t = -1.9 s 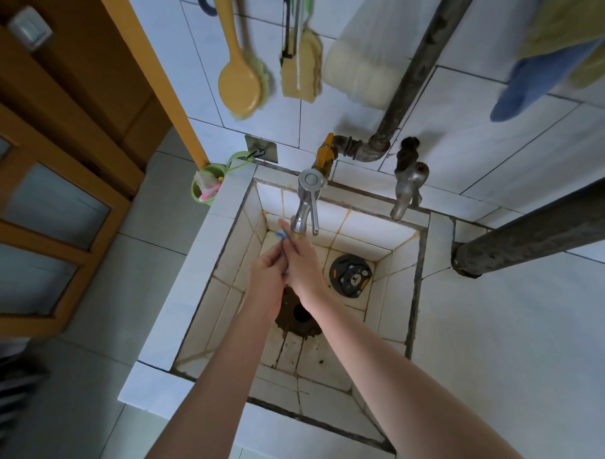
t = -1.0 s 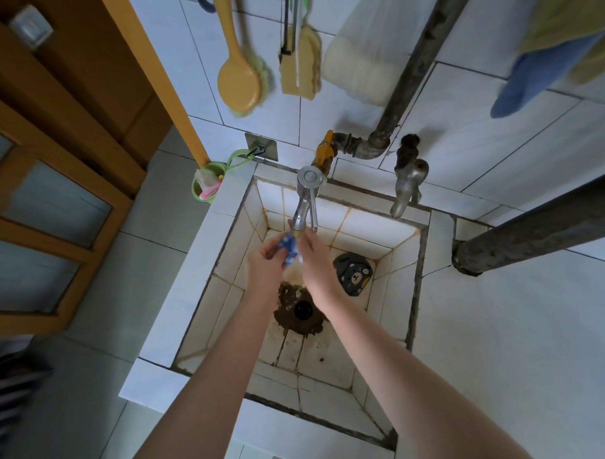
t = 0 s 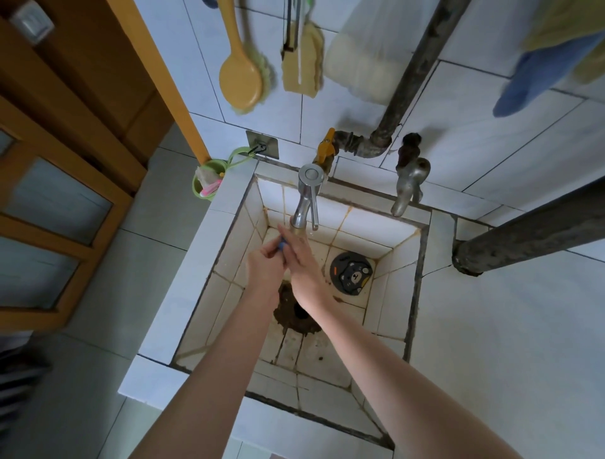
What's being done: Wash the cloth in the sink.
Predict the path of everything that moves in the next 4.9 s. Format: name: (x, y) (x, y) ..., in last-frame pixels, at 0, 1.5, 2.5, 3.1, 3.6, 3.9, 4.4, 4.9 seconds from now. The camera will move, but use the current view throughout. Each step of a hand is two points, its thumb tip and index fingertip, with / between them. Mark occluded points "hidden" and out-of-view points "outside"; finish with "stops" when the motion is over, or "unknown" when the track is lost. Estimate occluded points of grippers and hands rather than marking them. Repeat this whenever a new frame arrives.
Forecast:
blue and white checkered cloth: (282, 246) (288, 241) (294, 258) (292, 248) (274, 243) (287, 246) (295, 250) (290, 255)
left hand: (284, 250)/(285, 235) (288, 237)/(302, 243) (287, 237)/(292, 246) (281, 236)/(290, 240) (269, 235)/(279, 236) (276, 234)/(290, 240) (280, 236)/(289, 243) (283, 227)/(294, 237)
right hand: (282, 243)/(272, 227) (292, 235)/(287, 242) (305, 236)/(305, 239) (295, 235)/(291, 237) (280, 228)/(267, 230) (292, 234)/(275, 242) (294, 235)/(299, 243) (289, 239)/(288, 246)

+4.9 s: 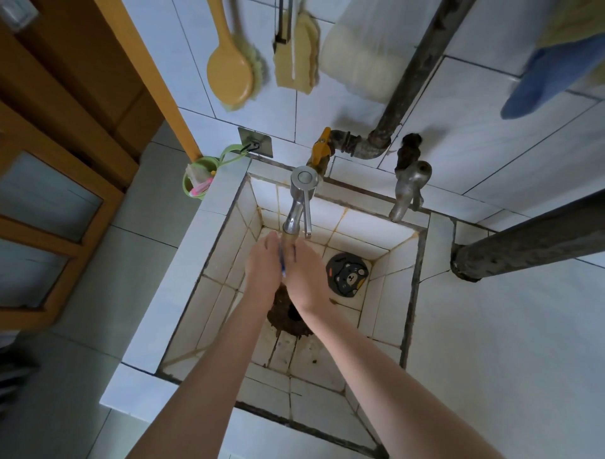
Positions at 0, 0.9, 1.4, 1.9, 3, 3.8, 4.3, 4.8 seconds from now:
blue and white checkered cloth: (283, 259) (276, 256) (287, 262) (287, 258) (296, 255) (296, 247) (289, 257) (290, 254)
left hand: (276, 230)/(288, 240) (271, 228)/(287, 253) (280, 248)/(290, 258) (281, 247)/(286, 250) (284, 242)/(291, 237) (288, 254)/(288, 242) (276, 242)/(287, 242) (274, 229)/(286, 237)
right hand: (282, 243)/(282, 249) (279, 237)/(273, 248) (284, 238)/(287, 237) (292, 236)/(289, 242) (297, 238)/(296, 237) (293, 247)/(284, 238) (297, 243)/(280, 242) (288, 240)/(285, 245)

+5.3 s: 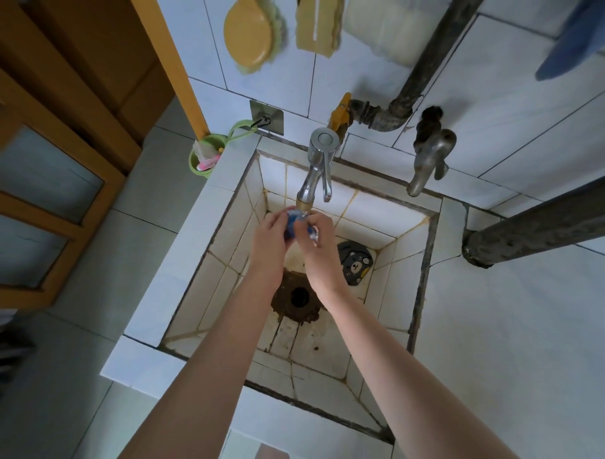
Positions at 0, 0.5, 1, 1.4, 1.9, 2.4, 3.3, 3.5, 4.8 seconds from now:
blue and white checkered cloth: (297, 225) (291, 227) (288, 228) (298, 229) (289, 242) (292, 253) (300, 278) (291, 276) (338, 288)
chrome faucet lever handle: (326, 160) (326, 160) (326, 160) (326, 160) (324, 161) (314, 160) stops
left hand: (286, 215)/(293, 210) (285, 226)/(283, 217) (281, 227)/(282, 215) (286, 228)/(286, 216) (283, 237)/(284, 228) (281, 246)/(284, 237) (312, 254)/(316, 251) (310, 259)/(307, 270) (337, 250)/(353, 274)
right hand: (296, 221)/(295, 224) (299, 217)/(285, 214) (292, 220)/(287, 212) (312, 214)/(311, 209) (326, 178)/(327, 187) (317, 216)/(316, 218) (317, 285)/(322, 286) (343, 292)/(343, 287) (330, 267)/(321, 264)

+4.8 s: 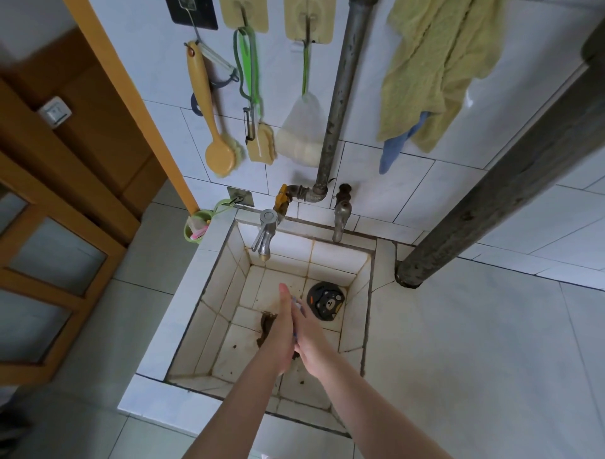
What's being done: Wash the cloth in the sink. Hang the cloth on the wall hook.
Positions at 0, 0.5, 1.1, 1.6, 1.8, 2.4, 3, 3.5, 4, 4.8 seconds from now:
blue and white checkered cloth: (295, 312) (317, 332) (291, 329) (272, 326) (261, 315) (277, 332) (290, 319) (302, 306) (310, 288) (404, 272)
left hand: (285, 284)/(307, 302) (269, 319)/(275, 319) (273, 327)/(278, 323) (271, 304)/(280, 309) (273, 298)/(271, 325) (276, 294)/(287, 327) (271, 316)/(285, 306) (289, 283)/(294, 280) (319, 288)/(308, 278) (399, 274)/(404, 259)
right hand: (286, 297)/(284, 298) (297, 285)/(312, 310) (299, 291)/(299, 320) (294, 285)/(300, 287) (305, 301)/(291, 316) (276, 315)/(276, 314) (305, 327)/(305, 292) (308, 303)/(307, 291) (311, 281)/(319, 274) (422, 270)/(425, 264)

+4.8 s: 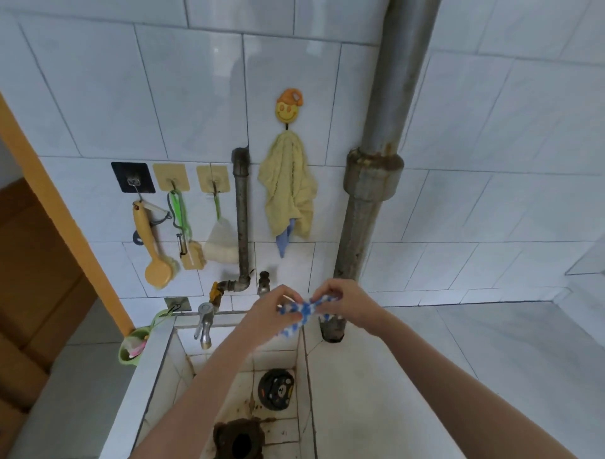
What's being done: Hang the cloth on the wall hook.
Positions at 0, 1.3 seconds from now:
blue and white checkered cloth: (304, 312) outside
left hand: (302, 315)/(301, 303) outside
right hand: (314, 307)/(314, 303) outside

